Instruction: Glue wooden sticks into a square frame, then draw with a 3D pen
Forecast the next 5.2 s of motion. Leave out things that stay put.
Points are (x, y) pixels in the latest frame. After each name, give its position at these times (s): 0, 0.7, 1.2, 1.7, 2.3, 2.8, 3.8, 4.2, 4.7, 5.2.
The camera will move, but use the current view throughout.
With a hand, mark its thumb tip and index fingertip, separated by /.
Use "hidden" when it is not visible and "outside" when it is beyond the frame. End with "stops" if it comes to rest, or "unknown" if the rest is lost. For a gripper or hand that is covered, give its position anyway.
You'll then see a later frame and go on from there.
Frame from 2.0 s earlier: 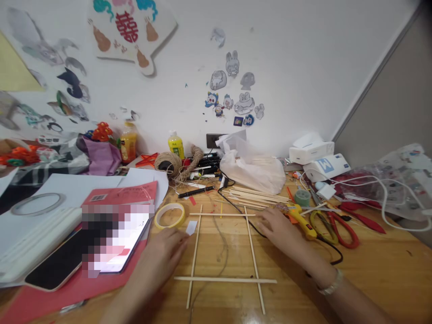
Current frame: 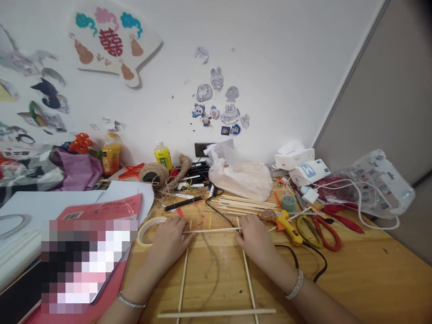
square wooden stick frame: (216, 268) (214, 263) (211, 265) (209, 258) (214, 265) (216, 269) (217, 271) (215, 270) stops
left hand: (191, 230)/(187, 229) (191, 224)/(186, 223) (187, 217)/(190, 218) (186, 217)/(187, 220) (193, 222)/(189, 230) (195, 226)/(192, 226) (195, 228)/(193, 228) (195, 228)/(192, 228) (193, 227)/(192, 227) (194, 230)/(190, 225)
right hand: (243, 231)/(239, 229) (240, 220)/(240, 218) (238, 222)/(239, 220) (245, 219)/(244, 208) (204, 317)/(202, 317) (204, 314)/(201, 323) (203, 316)/outside (204, 316)/outside (257, 285)/(253, 292) (264, 302)/(257, 309)

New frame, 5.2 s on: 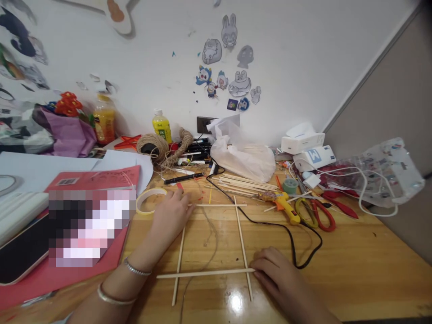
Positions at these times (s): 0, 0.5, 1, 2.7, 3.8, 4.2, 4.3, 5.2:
square wooden stick frame: (212, 238) (212, 238) (212, 239) (213, 238) (210, 217) (208, 203) (207, 205) (221, 196)
left hand: (193, 204)/(189, 199) (195, 208)/(199, 198) (195, 208)/(199, 197) (185, 206)/(187, 210) (168, 184)/(170, 178) (169, 189)/(173, 187) (173, 189)/(177, 188) (171, 184)/(176, 187)
right hand: (257, 269)/(250, 273) (258, 269)/(253, 276) (260, 270)/(254, 278) (258, 242)/(251, 239) (243, 181)/(240, 178) (242, 167)/(237, 162) (242, 165)/(237, 162) (263, 150)/(254, 146)

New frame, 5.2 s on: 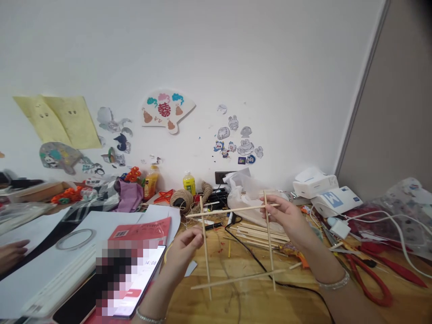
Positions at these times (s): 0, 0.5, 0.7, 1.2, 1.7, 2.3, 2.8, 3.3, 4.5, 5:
square wooden stick frame: (238, 246) (249, 229) (251, 228) (257, 224) (256, 223) (261, 218) (268, 212) (270, 208) (276, 194) (272, 200)
left hand: (200, 235)/(202, 238) (166, 218)/(167, 229) (172, 216)/(171, 229) (219, 241)/(218, 227) (225, 241)/(224, 245) (214, 234)/(212, 243) unknown
right hand: (265, 205)/(261, 200) (281, 196)/(276, 192) (286, 195)/(280, 190) (290, 193)/(283, 187) (292, 192)/(285, 186) (298, 188)/(290, 183) (303, 186)/(296, 181) (311, 184)/(305, 179) (327, 181)/(322, 177) (319, 182)/(313, 177)

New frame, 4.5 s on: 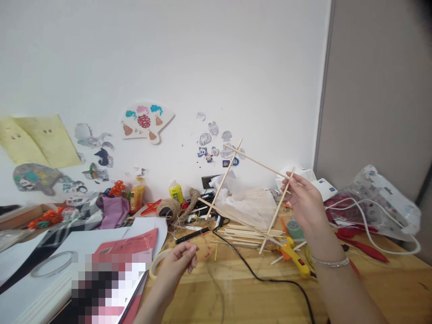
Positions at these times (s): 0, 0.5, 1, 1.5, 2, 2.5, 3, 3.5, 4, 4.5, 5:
square wooden stick frame: (249, 194) (245, 201) (237, 212) (238, 213) (238, 220) (236, 224) (232, 219) (210, 202) (208, 204) (203, 203) (203, 204)
left hand: (197, 245)/(196, 254) (182, 237)/(180, 233) (197, 233)/(193, 226) (202, 242)/(204, 247) (210, 254)/(209, 258) (210, 259)/(210, 263) (209, 252)/(210, 255) (197, 233)/(199, 234) (194, 236)/(196, 230) (192, 235)/(194, 233) (190, 235)/(193, 233)
right hand: (288, 178)/(288, 175) (282, 179)/(280, 175) (270, 184)/(267, 179) (272, 183)/(269, 178) (269, 186)/(266, 181) (267, 187)/(264, 182) (266, 185)/(264, 175) (244, 221)/(242, 221) (238, 219)/(241, 221) stops

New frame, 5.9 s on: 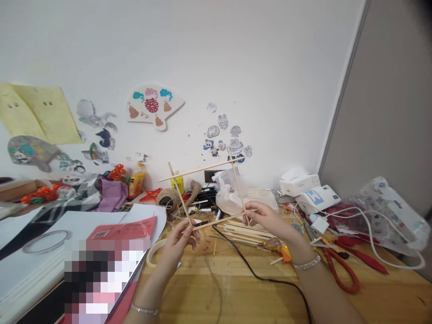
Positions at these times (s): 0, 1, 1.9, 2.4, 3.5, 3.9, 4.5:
square wooden stick frame: (211, 196) (207, 194) (206, 195) (203, 196) (200, 202) (205, 197) (206, 201)
left hand: (193, 225)/(196, 224) (188, 225)/(192, 223) (187, 224)/(189, 225) (185, 223)/(188, 222) (190, 229)/(191, 220) (193, 229)/(194, 227) (190, 231)/(195, 230)
right hand: (243, 211)/(244, 218) (243, 211)/(243, 218) (240, 209)/(242, 219) (243, 209)/(237, 211) (246, 207)/(242, 208) (247, 204)/(244, 205) (247, 204)/(246, 207)

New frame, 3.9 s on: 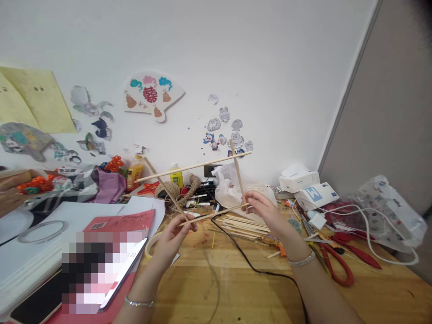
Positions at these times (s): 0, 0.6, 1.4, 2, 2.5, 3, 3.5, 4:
square wooden stick frame: (205, 191) (205, 195) (205, 193) (206, 181) (202, 184) stops
left hand: (192, 223)/(193, 221) (189, 224)/(194, 223) (189, 223)/(190, 219) (185, 217)/(185, 211) (181, 216)/(185, 211) (183, 217)/(189, 210) (186, 218)/(190, 212) (187, 219)/(189, 213)
right hand: (247, 199)/(244, 200) (248, 199)/(246, 202) (247, 200)/(245, 202) (242, 200)/(238, 195) (238, 203)/(232, 199) (237, 199)/(229, 200) (240, 198)/(232, 200) (240, 198)/(232, 196)

